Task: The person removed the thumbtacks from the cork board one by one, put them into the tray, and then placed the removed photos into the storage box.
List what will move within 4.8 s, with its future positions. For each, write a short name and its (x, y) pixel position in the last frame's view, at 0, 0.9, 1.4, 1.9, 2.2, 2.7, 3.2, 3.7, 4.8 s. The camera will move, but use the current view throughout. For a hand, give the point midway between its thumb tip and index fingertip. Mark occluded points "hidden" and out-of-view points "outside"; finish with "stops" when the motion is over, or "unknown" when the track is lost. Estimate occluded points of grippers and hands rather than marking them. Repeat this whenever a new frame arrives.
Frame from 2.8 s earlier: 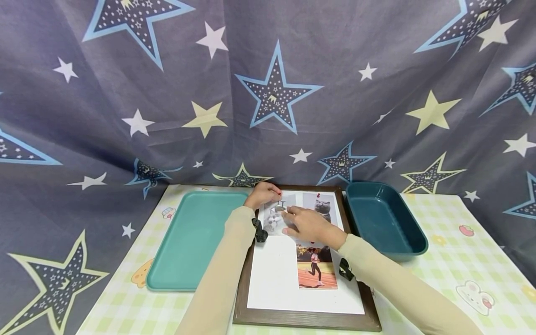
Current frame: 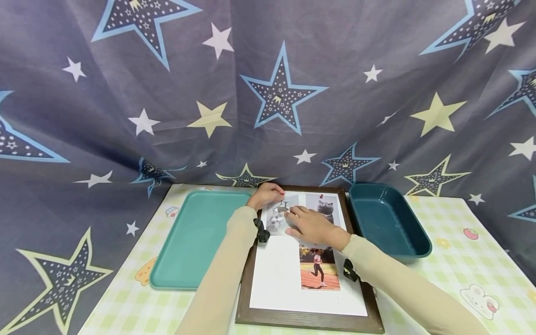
red thumbtack: (283, 194) (283, 194) (283, 194) (283, 193) (282, 193) (283, 194) (282, 193) (280, 189) (245, 192)
left hand: (277, 196) (277, 196) (277, 195) (277, 195) (277, 194) (277, 194) (277, 193) (275, 189) (240, 191)

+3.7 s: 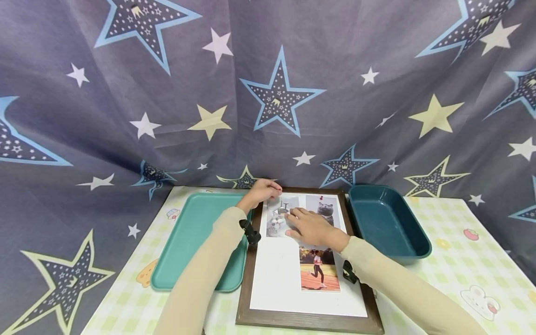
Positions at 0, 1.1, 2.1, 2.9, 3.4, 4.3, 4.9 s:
red thumbtack: (280, 191) (245, 194) (223, 204) (222, 210) stops
left hand: (275, 191) (241, 192) (219, 203) (218, 209) stops

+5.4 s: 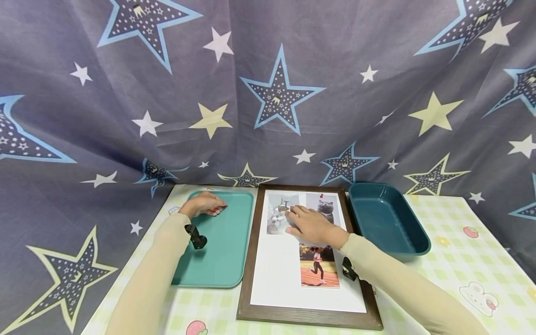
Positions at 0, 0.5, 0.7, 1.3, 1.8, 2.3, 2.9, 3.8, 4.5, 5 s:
left hand: (221, 205) (221, 205) (220, 204) (229, 183) (246, 181) (258, 191) (260, 194) (261, 197) (262, 200) (264, 201)

